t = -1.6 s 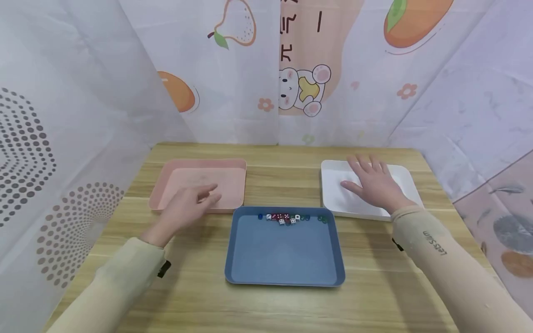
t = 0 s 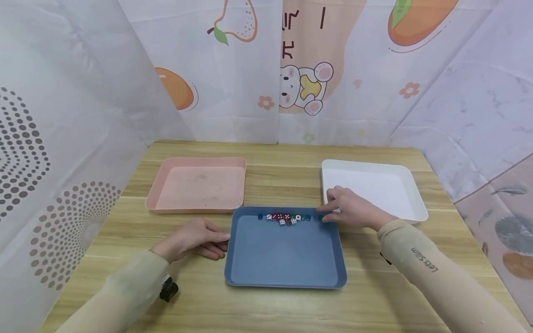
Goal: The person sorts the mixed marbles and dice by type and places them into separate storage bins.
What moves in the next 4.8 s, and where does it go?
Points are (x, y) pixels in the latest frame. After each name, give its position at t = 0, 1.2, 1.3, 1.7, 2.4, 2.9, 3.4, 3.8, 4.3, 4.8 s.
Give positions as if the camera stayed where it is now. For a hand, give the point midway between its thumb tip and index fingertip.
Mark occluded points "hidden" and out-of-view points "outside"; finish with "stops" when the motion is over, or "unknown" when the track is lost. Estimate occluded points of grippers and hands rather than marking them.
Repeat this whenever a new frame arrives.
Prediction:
green glass marble: (321, 220) (321, 220) (321, 220) (321, 220) (321, 220) (324, 219) (332, 210) (343, 198) (350, 189) (355, 190)
right hand: (320, 219) (324, 221) (323, 221) (324, 222) (324, 223) (323, 220) (328, 210) (338, 197) (345, 187) (351, 189)

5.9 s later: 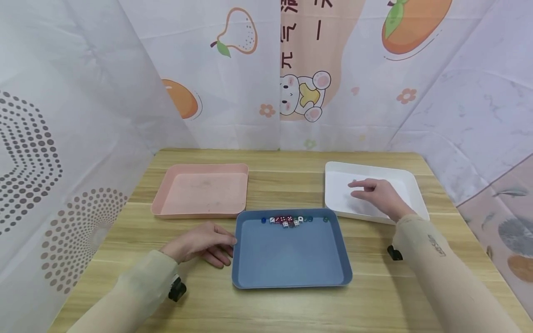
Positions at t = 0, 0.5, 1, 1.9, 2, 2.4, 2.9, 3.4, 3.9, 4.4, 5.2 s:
right hand: (350, 191) (332, 210) (327, 220) (326, 225) (326, 225) (324, 225) (321, 226) (321, 225) (319, 223) (318, 222) (325, 226)

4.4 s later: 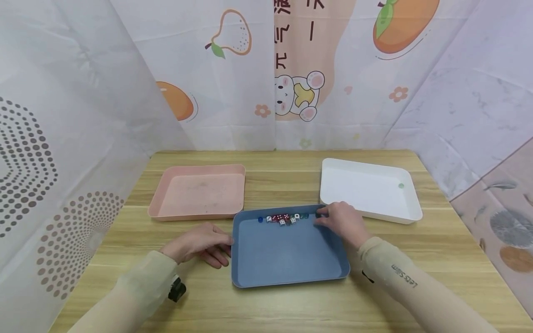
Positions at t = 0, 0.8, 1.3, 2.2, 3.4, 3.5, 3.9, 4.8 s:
green glass marble: (318, 216) (323, 220) (323, 219) (328, 217) (350, 201) (352, 200) (359, 195) (361, 191)
right hand: (316, 220) (322, 224) (322, 221) (327, 220) (348, 204) (351, 203) (358, 197) (363, 194)

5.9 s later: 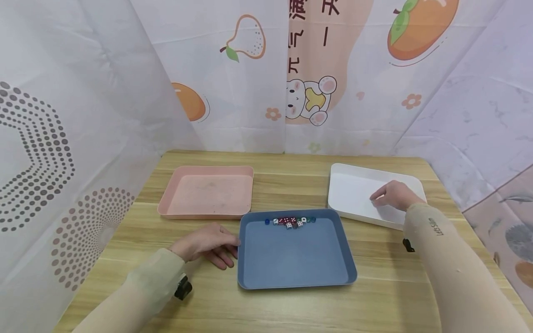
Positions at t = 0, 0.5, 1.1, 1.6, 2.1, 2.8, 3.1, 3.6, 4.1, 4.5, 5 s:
green glass marble: (372, 201) (373, 199) (379, 180) stops
right hand: (374, 204) (374, 203) (377, 194) (361, 193) (352, 218) (348, 234) stops

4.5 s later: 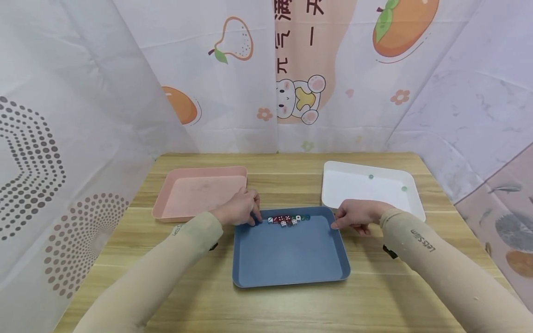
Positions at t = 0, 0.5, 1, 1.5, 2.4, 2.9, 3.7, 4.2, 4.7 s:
blue glass marble: (257, 222) (258, 223) (261, 222) (276, 205) (312, 181) (324, 176) (334, 176) (335, 178) (332, 180)
left hand: (255, 226) (256, 228) (259, 226) (276, 207) (313, 181) (325, 177) (336, 177) stops

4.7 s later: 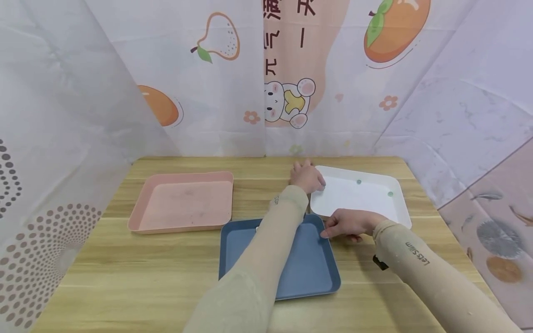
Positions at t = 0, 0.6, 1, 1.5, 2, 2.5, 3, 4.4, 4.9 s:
blue glass marble: (322, 187) (318, 193) (313, 196) stops
left hand: (324, 187) (318, 192) (319, 186) (294, 178) (261, 205) (233, 229) (211, 255) (217, 239) (263, 231)

